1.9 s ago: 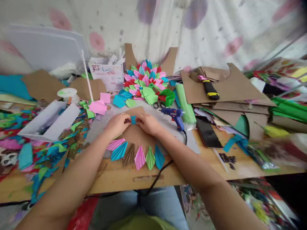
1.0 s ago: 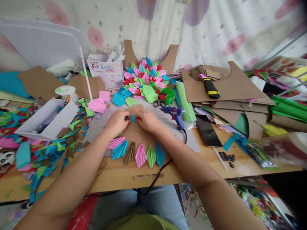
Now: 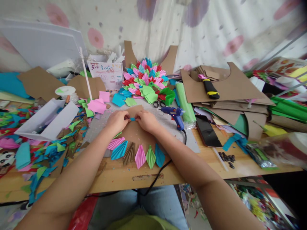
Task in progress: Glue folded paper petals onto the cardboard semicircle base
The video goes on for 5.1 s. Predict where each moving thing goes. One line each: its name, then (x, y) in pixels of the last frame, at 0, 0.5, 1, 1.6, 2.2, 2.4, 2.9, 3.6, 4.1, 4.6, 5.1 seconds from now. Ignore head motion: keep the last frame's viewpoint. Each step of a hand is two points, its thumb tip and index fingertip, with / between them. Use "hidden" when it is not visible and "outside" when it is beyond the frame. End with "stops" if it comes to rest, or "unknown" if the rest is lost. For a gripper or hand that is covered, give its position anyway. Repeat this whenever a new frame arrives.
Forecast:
left hand: (129, 120)/(129, 119) (129, 119)/(129, 119) (130, 119)/(131, 118) (131, 116)/(132, 115) (134, 115)/(134, 112) (134, 113)/(133, 114) (134, 113)/(132, 115) (135, 113)/(131, 113) (129, 109)/(129, 106) (132, 114)/(133, 114) (132, 115)/(134, 111)

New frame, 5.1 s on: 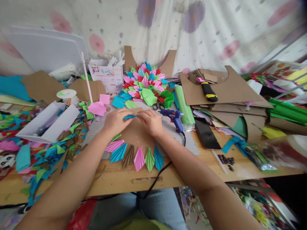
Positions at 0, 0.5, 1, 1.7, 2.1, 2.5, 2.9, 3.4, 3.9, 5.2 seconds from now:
blue folded paper petal: (130, 117) (133, 118) (136, 115) (131, 120) (130, 121) (131, 121) (129, 122) (128, 122) (131, 119) (131, 119)
left hand: (131, 117)/(133, 114) (132, 118)/(134, 119) (115, 108)/(117, 110) (134, 121)/(134, 118) (133, 121)/(133, 121) (131, 121)/(132, 122) (132, 122)/(132, 123) (131, 120)/(130, 122) (128, 118)/(129, 120) (128, 117)/(124, 113)
right hand: (138, 116)/(136, 116) (136, 119)/(135, 118) (144, 118)/(143, 120) (138, 120)/(137, 120) (136, 121)/(136, 121) (136, 122)/(135, 121) (136, 123)/(133, 122) (137, 122)/(134, 122) (138, 120)/(136, 122) (137, 120)/(138, 120)

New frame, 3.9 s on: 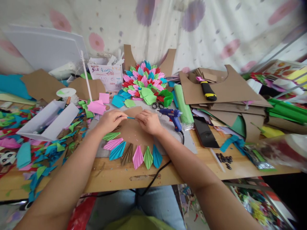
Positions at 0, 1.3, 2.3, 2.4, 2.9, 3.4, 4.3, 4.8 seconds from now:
blue folded paper petal: (130, 118) (130, 118) (126, 118) (126, 118) (126, 117) (129, 112) (128, 113) (128, 115)
left hand: (127, 117)/(128, 119) (128, 116)/(123, 112) (126, 113)/(124, 111) (126, 113)/(124, 112) (129, 114)/(126, 112) (127, 114)/(121, 108) (128, 118)/(123, 107) (126, 120)/(125, 108)
right hand: (137, 119)/(136, 120) (136, 118)/(137, 119) (133, 122)/(135, 122) (133, 122)/(135, 122) (132, 124)/(133, 124) (135, 118)/(137, 119) stops

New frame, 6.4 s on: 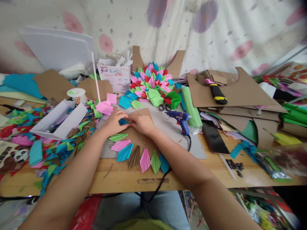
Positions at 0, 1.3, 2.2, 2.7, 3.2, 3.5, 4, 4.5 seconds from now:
blue folded paper petal: (123, 121) (119, 118) stops
blue hot glue gun: (180, 118) (179, 118) (144, 116) (142, 118) (142, 118) (143, 118) (143, 117) (168, 109)
left hand: (129, 124)/(128, 121) (124, 118)/(124, 119) stops
right hand: (130, 123)/(129, 121) (181, 116)/(183, 110) (141, 120)/(148, 124) (140, 123)/(147, 122) (139, 124)/(147, 123) (140, 123)/(147, 123) (140, 123)/(147, 122) (162, 113)/(164, 112)

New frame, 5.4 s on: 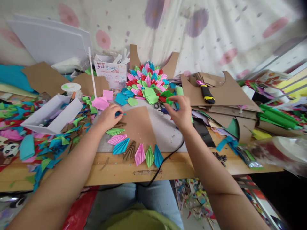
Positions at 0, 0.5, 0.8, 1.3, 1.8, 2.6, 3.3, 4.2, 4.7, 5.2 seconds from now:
left hand: (122, 114)/(122, 114) (121, 117)/(124, 117) (118, 110)/(120, 108) (119, 116)/(121, 114) (118, 117)/(121, 115) (116, 112)/(117, 110) (119, 117)/(122, 114) (120, 117)/(122, 116) (108, 107)/(112, 106) (108, 108)/(112, 107)
right hand: (165, 104)/(167, 101) (128, 116)/(126, 116) (128, 118)/(127, 118) stops

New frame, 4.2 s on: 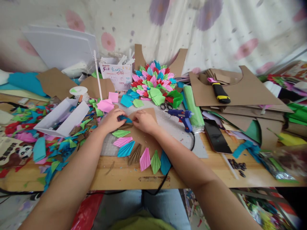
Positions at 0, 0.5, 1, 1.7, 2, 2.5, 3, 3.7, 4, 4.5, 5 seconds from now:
cardboard semicircle base with petals: (142, 137) (142, 137) (142, 137) (142, 137) (142, 137) (142, 137) (142, 137) (142, 137) (142, 137) (142, 133) (146, 131)
left hand: (125, 119)/(127, 117) (114, 109)/(117, 108) (113, 110)/(117, 109) (124, 119)/(127, 117) (124, 119)/(127, 117) (124, 114)/(126, 115) (120, 110)/(123, 112) (121, 110)/(124, 112) (119, 108)/(121, 110) (118, 108)/(121, 110) (122, 110)/(124, 112)
right hand: (134, 121)/(133, 121) (134, 121)/(134, 121) (133, 122)/(134, 122) (133, 122)/(134, 121) (133, 122)/(134, 122) (133, 122)/(134, 122) (133, 122)/(134, 122) (143, 116)/(142, 117) (144, 120)/(145, 115) (139, 131)/(142, 116) (146, 132)/(140, 115)

